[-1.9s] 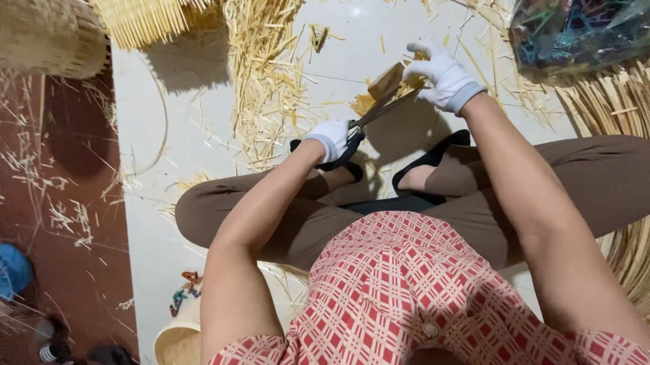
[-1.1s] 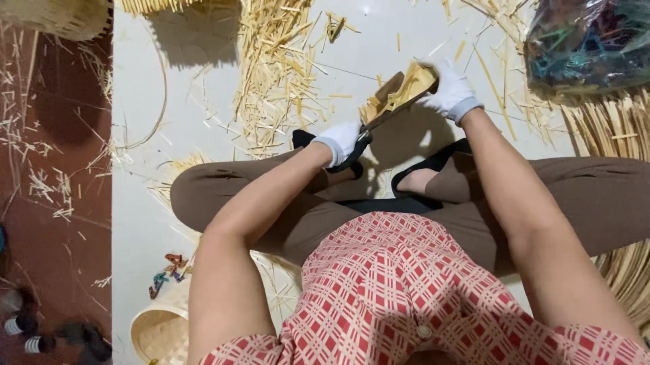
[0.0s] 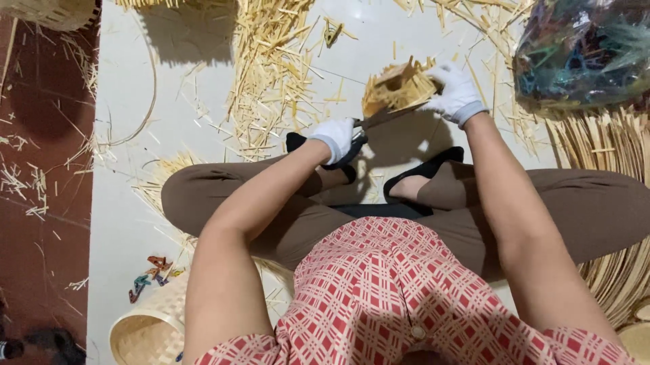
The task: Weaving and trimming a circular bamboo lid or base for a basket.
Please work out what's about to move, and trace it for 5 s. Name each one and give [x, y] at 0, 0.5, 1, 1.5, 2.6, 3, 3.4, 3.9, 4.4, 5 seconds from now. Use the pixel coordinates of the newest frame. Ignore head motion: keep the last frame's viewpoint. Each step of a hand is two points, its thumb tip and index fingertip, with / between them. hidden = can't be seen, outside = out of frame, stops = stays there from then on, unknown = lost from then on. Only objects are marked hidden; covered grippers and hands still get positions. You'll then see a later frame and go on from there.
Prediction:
black-handled scissors: [366, 124] [364, 128] [367, 131] [370, 131] [382, 127] [381, 128] [407, 126] [422, 134] [419, 140] [423, 149]
wooden disc template with block handle: [394, 81] [397, 87] [408, 84] [408, 86] [407, 87] [408, 91] [445, 68] [459, 74] [478, 62] [483, 73]
round woven bamboo lid: [404, 92] [415, 85] [419, 87] [416, 91] [421, 85] [424, 86] [473, 55] [491, 73] [498, 60] [499, 82]
left hand: [355, 138]/[347, 130] [364, 143]/[353, 139] [366, 143]/[355, 144] [365, 144]/[355, 147] [376, 143]/[369, 142] [362, 147]/[357, 147] [396, 145]/[392, 142] [407, 154]/[405, 137] [409, 162]/[408, 159] [407, 170]/[406, 156]
right hand: [421, 105]/[426, 71] [418, 102]/[426, 59] [418, 102]/[438, 51] [421, 107]/[430, 63] [420, 110]/[432, 59] [431, 105]/[436, 63] [517, 48]/[483, 34] [528, 51]/[495, 48] [547, 9]/[513, 26] outside/[551, 12]

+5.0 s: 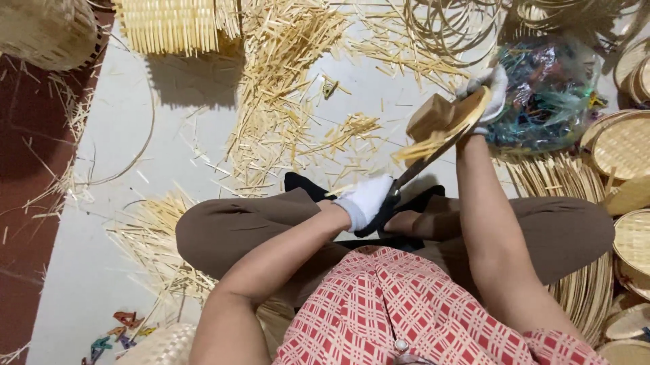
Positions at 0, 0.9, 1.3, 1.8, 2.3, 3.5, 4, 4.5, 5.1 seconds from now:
black-handled scissors: [400, 181] [401, 170] [406, 171] [412, 167] [364, 178] [299, 122] stops
wooden disc template with block handle: [441, 121] [448, 116] [451, 113] [464, 111] [500, 146] [471, 111] [443, 119] [373, 165] [370, 166]
round woven bamboo lid: [454, 128] [463, 121] [468, 119] [471, 125] [503, 152] [492, 87] [459, 99] [378, 159] [375, 158]
left hand: [387, 201]/[385, 188] [391, 184]/[383, 178] [391, 188]/[388, 184] [389, 188]/[387, 185] [348, 181]/[339, 175] [440, 96]/[456, 77] [432, 97]/[444, 82] [370, 131]/[366, 135] [371, 131]/[368, 136]
right hand: [507, 62]/[487, 77] [518, 67]/[487, 85] [525, 66]/[490, 86] [524, 71]/[497, 91] [599, 81]/[548, 99] [525, 125]/[514, 83] [467, 122]/[464, 96] [397, 136]/[394, 138] [394, 136]/[393, 142]

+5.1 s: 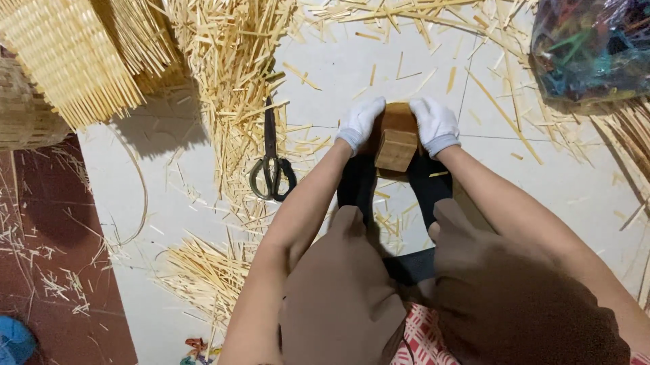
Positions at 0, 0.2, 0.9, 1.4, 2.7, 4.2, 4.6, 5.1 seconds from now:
wooden disc template with block handle: [397, 139] [399, 140] [396, 132] [356, 102] [243, 136] stops
round woven bamboo lid: [397, 134] [399, 137] [402, 140] [404, 142] [409, 123] [388, 147] stops
left hand: [382, 102]/[385, 104] [383, 103]/[386, 107] [405, 161]/[428, 130] [374, 119]/[357, 102] [372, 104]/[369, 102] [368, 111]/[366, 109] [362, 114]/[358, 112] [365, 114]/[361, 113]
right hand: [413, 102]/[416, 105] [414, 104]/[414, 108] [408, 102]/[414, 99] [408, 102]/[412, 99] [441, 90]/[438, 84] [388, 107]/[392, 105] [415, 121]/[422, 118] [384, 108]/[389, 102]

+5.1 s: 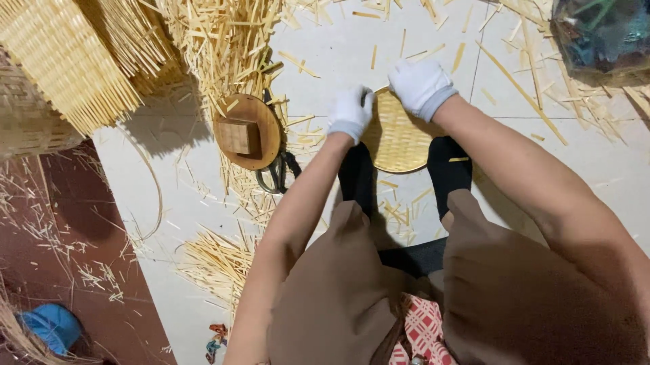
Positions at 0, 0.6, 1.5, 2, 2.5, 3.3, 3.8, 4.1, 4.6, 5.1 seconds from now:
long thin bamboo rim strip: hidden hidden hidden [447, 89] [443, 79] [407, 95] [407, 94] [439, 100] [439, 95] [410, 91]
left hand: [374, 95]/[370, 94] [372, 97]/[366, 96] [366, 110]/[357, 100] [374, 117]/[374, 98] [372, 118]/[375, 99] [380, 108]/[381, 101] [383, 106]/[381, 102] [387, 102]/[382, 98] [388, 99]/[384, 94] [381, 102]/[382, 95]
right hand: [392, 88]/[398, 80] [394, 90]/[396, 87] [649, 147]/outside [448, 97]/[440, 87] [429, 86]/[422, 85] [413, 98]/[416, 93] [418, 97]/[424, 91] [553, 53]/[570, 36] outside [426, 91]/[433, 64]

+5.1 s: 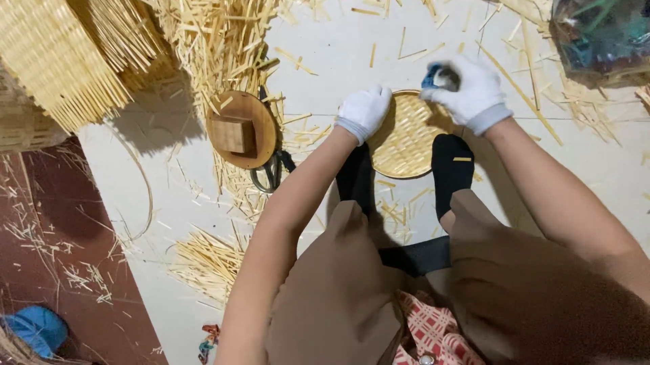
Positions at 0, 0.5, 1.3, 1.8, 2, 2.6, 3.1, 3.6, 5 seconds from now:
round woven bamboo lid: [408, 134] [405, 135] [421, 111] [407, 124] stops
long thin bamboo rim strip: [410, 91] [418, 94] [414, 66] [410, 83] [406, 84] [402, 80] [405, 82] [403, 86] [406, 78]
blue clothespin clip: [433, 77] [407, 93] [371, 129] [374, 162] [376, 162] [373, 163] [415, 171] [412, 173] hidden
left hand: [380, 103]/[381, 95] [381, 103]/[380, 98] [383, 99]/[377, 97] [368, 126]/[363, 123] [372, 115]/[364, 106] [384, 90]/[391, 78] [362, 119]/[359, 100] [369, 108]/[378, 86] [389, 85]/[390, 71]
right hand: [427, 93]/[434, 65] [411, 108]/[421, 83] [424, 65]/[430, 59] [424, 88]/[421, 72] [419, 89]/[415, 76] [407, 85]/[414, 79] [432, 89]/[437, 80] [422, 93]/[427, 86] [420, 84]/[420, 74]

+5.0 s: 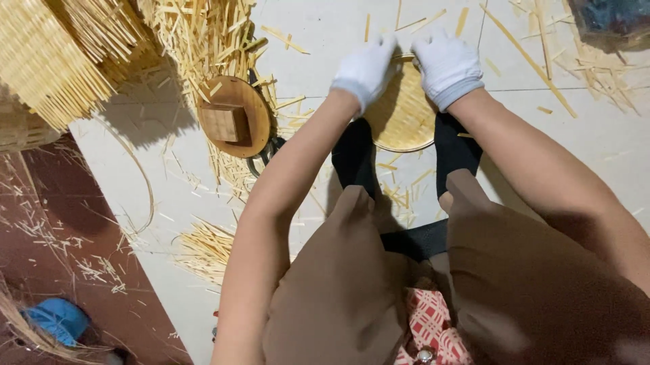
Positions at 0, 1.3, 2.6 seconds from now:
round woven bamboo lid: [403, 107] [398, 122] [398, 122]
long thin bamboo rim strip: [405, 57] [393, 78] [395, 78]
left hand: [387, 65]/[388, 50] [379, 84]/[380, 74] [377, 91]/[378, 84]
right hand: [421, 63]/[420, 51] [407, 79]/[414, 78] [411, 89]/[421, 69]

